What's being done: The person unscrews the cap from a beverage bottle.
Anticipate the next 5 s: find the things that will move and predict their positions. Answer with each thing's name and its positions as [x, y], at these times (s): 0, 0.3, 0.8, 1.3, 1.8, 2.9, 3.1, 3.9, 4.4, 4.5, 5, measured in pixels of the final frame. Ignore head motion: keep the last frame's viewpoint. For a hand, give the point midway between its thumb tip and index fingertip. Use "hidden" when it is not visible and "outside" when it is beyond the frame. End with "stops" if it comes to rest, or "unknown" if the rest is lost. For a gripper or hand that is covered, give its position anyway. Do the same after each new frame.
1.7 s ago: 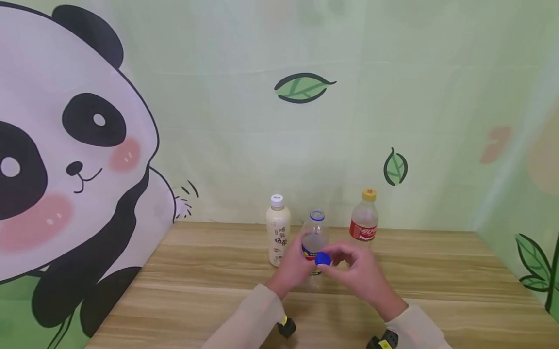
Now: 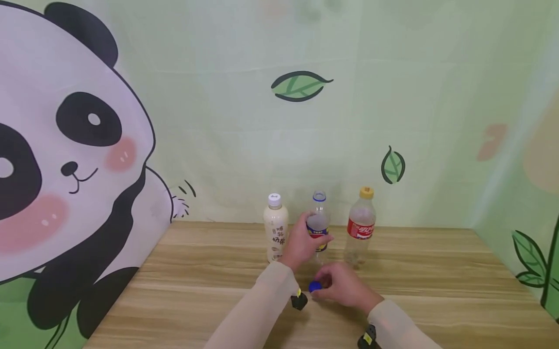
left hand: [317, 220] [317, 220] [315, 228] [308, 236] [307, 242] [332, 258] [337, 257] [345, 239] [349, 231] [350, 231] [356, 229]
right hand: [307, 280] [307, 281] [307, 281] [313, 273] [315, 272] [347, 254] [358, 240] [366, 195] [358, 186] [358, 186] [353, 189]

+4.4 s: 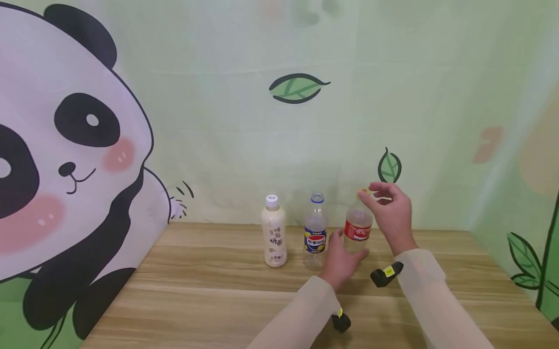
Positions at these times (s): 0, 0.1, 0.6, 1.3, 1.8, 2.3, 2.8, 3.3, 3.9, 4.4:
clear Coca-Cola bottle with red label: [357, 231] [357, 231] [357, 230] [360, 236] [354, 245] [341, 263] [324, 278] [319, 281] stops
yellow bottle cap: [365, 193] [365, 192] [365, 194] [368, 196] [363, 203] [350, 217] [330, 229] [323, 231] stops
left hand: [346, 232] [347, 232] [353, 230] [357, 233] [352, 243] [343, 259] [330, 273] [324, 278] stops
right hand: [355, 188] [354, 188] [350, 190] [351, 194] [348, 200] [335, 214] [317, 227] [311, 230] stops

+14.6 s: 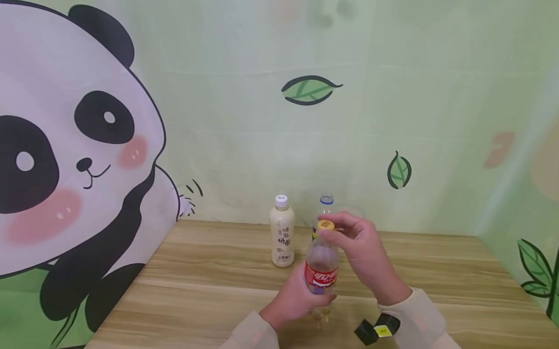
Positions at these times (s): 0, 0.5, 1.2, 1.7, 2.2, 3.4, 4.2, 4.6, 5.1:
clear Coca-Cola bottle with red label: [321, 275] [321, 275] [321, 276] [322, 275] [322, 277] [322, 276] [323, 276] [329, 273] [336, 269]
yellow bottle cap: [326, 226] [326, 227] [326, 226] [327, 226] [329, 229] [327, 227] [329, 228] [332, 225] [359, 227]
right hand: [313, 220] [314, 221] [315, 222] [315, 219] [315, 224] [315, 216] [315, 222] [319, 219] [343, 222]

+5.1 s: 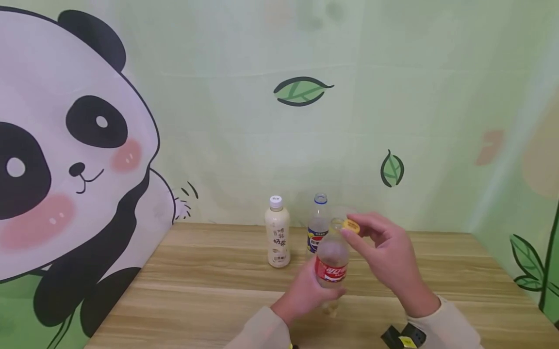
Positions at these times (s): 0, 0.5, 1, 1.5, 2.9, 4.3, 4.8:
clear Coca-Cola bottle with red label: [331, 269] [348, 256] [353, 244] [360, 239] [362, 232] stops
yellow bottle cap: [351, 226] [371, 247] [377, 262] [368, 284] [364, 295] stops
left hand: [335, 265] [348, 249] [352, 242] [356, 239] [357, 232] [344, 252] [338, 263]
right hand: [336, 221] [355, 240] [361, 255] [353, 276] [349, 288] [355, 274] [346, 269]

